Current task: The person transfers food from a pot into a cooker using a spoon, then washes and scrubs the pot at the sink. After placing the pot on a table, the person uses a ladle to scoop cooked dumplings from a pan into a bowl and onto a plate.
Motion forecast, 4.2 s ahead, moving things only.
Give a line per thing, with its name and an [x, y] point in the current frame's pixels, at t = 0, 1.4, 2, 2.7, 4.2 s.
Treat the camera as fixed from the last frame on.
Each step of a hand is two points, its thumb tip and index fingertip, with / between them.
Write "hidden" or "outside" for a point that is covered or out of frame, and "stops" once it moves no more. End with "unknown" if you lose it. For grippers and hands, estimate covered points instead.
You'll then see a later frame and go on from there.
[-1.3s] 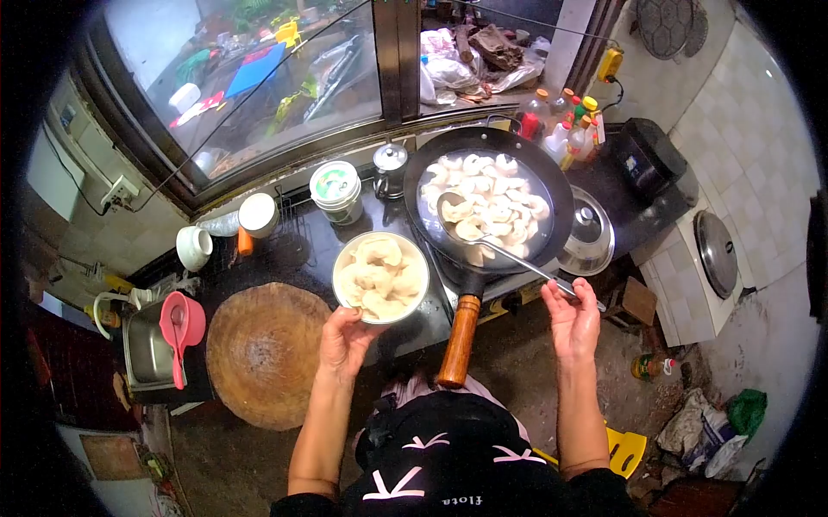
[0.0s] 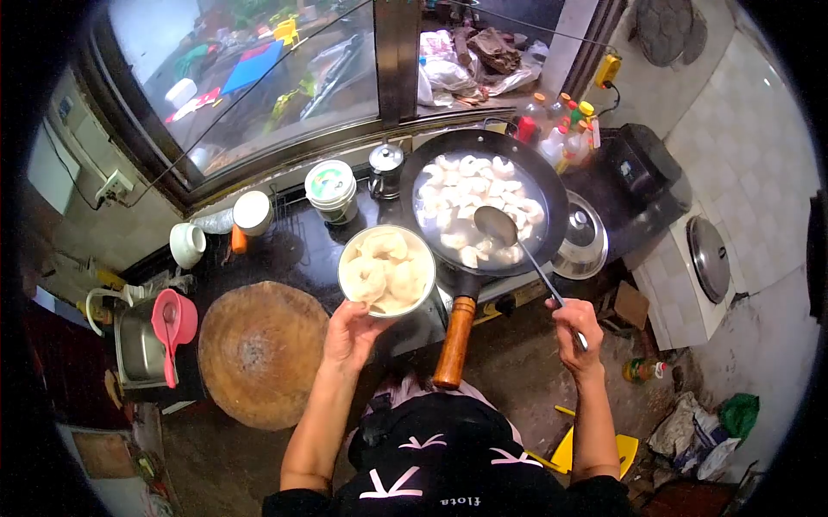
long metal ladle: [524, 255] [500, 271] [503, 271] [507, 271] [520, 273]
right hand: [560, 318]/[559, 313] [541, 334]/[540, 332] [550, 329]/[548, 325] [568, 302]/[565, 295] [586, 302]/[584, 299]

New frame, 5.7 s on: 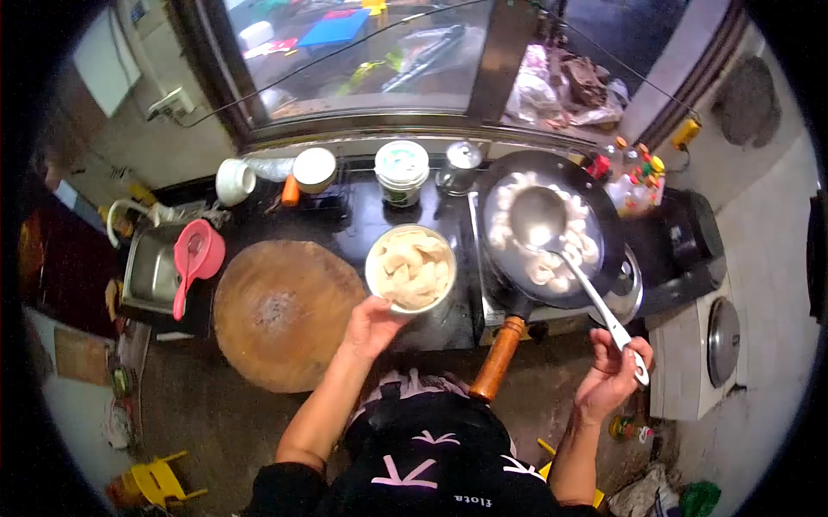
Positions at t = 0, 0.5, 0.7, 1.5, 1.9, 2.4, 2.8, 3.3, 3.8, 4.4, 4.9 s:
white bowl of dumplings: [410, 269] [283, 269] [277, 275] stops
long metal ladle: [574, 269] [601, 272] [600, 278] [536, 311] [530, 295] hidden hidden hidden hidden hidden hidden
red cabinet door with silver handle: hidden hidden hidden hidden hidden [375, 329] [375, 329] [346, 326] [366, 370] [353, 385] [332, 387]
left hand: [387, 302]/[400, 275] [283, 294]/[284, 281] [281, 300]/[278, 284] [314, 355]/[318, 358] [322, 432]/[325, 428] [236, 426]/[244, 436] [226, 433]/[238, 439] [230, 429]/[243, 431] [266, 411]/[273, 414] [269, 411]/[274, 410] [267, 411]/[266, 406]
right hand: [631, 349]/[634, 340] [646, 348]/[644, 337] [638, 349]/[643, 342] [541, 379]/[535, 369] [530, 354]/[544, 330] [345, 421]/[346, 419] [244, 341]/[249, 334] [246, 342]/[245, 332] [258, 403]/[267, 411] [272, 305]/[274, 306] [259, 296]/[262, 296]

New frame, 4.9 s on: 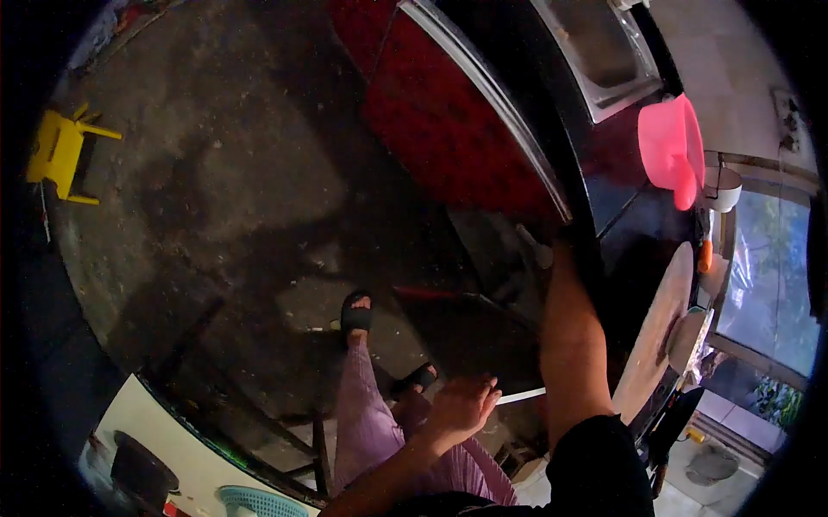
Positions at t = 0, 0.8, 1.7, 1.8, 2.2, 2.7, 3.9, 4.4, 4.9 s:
long metal ladle: hidden hidden hidden hidden [663, 470] [671, 463] [686, 446] [679, 443] [677, 437]
white plate with red flowers: hidden hidden [566, 470] [584, 475] [624, 502] [673, 471] [685, 459] [685, 455] [685, 452]
red cabinet door with silver handle: [468, 344] [464, 344] [622, 373] [622, 373] hidden hidden hidden hidden hidden
left hand: [498, 395]/[493, 380] [488, 388]/[484, 384] outside/[539, 485] outside/[566, 486] [615, 516]/[621, 502] [668, 490]/[677, 463] [676, 482]/[686, 458] [678, 477]/[686, 454] [678, 473]/[686, 449]
right hand: [556, 200]/[550, 199] [566, 255]/[561, 249] [556, 493]/[544, 487] [566, 501]/[558, 494] [597, 513]/[593, 512] [652, 492]/[666, 488] [677, 467]/[683, 466] [677, 466]/[678, 461] [677, 462]/[677, 457]

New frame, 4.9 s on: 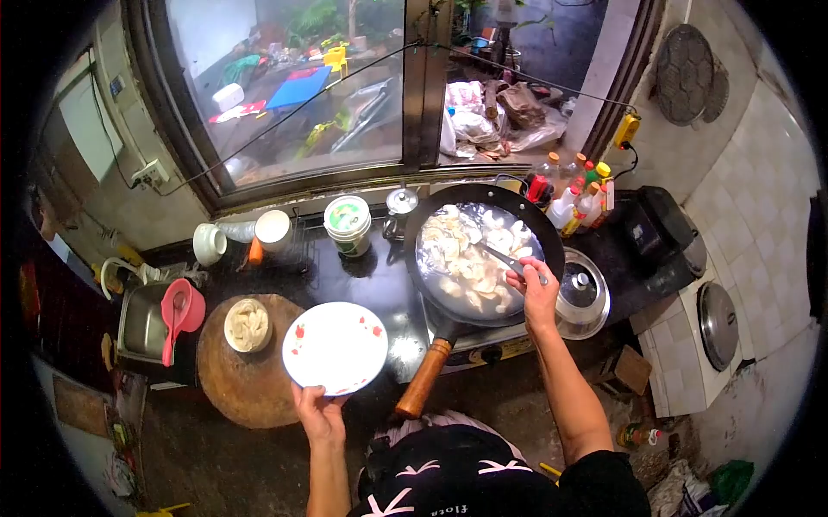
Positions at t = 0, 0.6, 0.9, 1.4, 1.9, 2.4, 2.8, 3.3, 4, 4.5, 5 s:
long metal ladle: [494, 255] [477, 276] [477, 296] [475, 302] [472, 307] [471, 313] [478, 314] [481, 307] [495, 290] [483, 290] [512, 258]
white plate with red flowers: [335, 349] [335, 347] [337, 347] [347, 342] [345, 341] [348, 340] [351, 331] [364, 316] [362, 303] [407, 281] [400, 295]
left hand: [319, 388]/[303, 361] [319, 386]/[306, 361] [321, 385]/[308, 360] [329, 378]/[318, 352] [328, 379]/[313, 352] [331, 376]/[318, 352] [332, 371]/[318, 344] [342, 355]/[326, 322] [342, 340]/[330, 318] [382, 317]/[375, 290] [372, 338]/[365, 300]
right hand: [530, 264]/[520, 262] [520, 293]/[511, 289] [521, 323]/[511, 317] [514, 343]/[506, 335] [500, 358]/[493, 350] [493, 370]/[488, 361] [520, 367]/[510, 359] [541, 334]/[529, 329] [568, 312]/[554, 309] [561, 318]/[543, 315] [580, 334]/[567, 324]

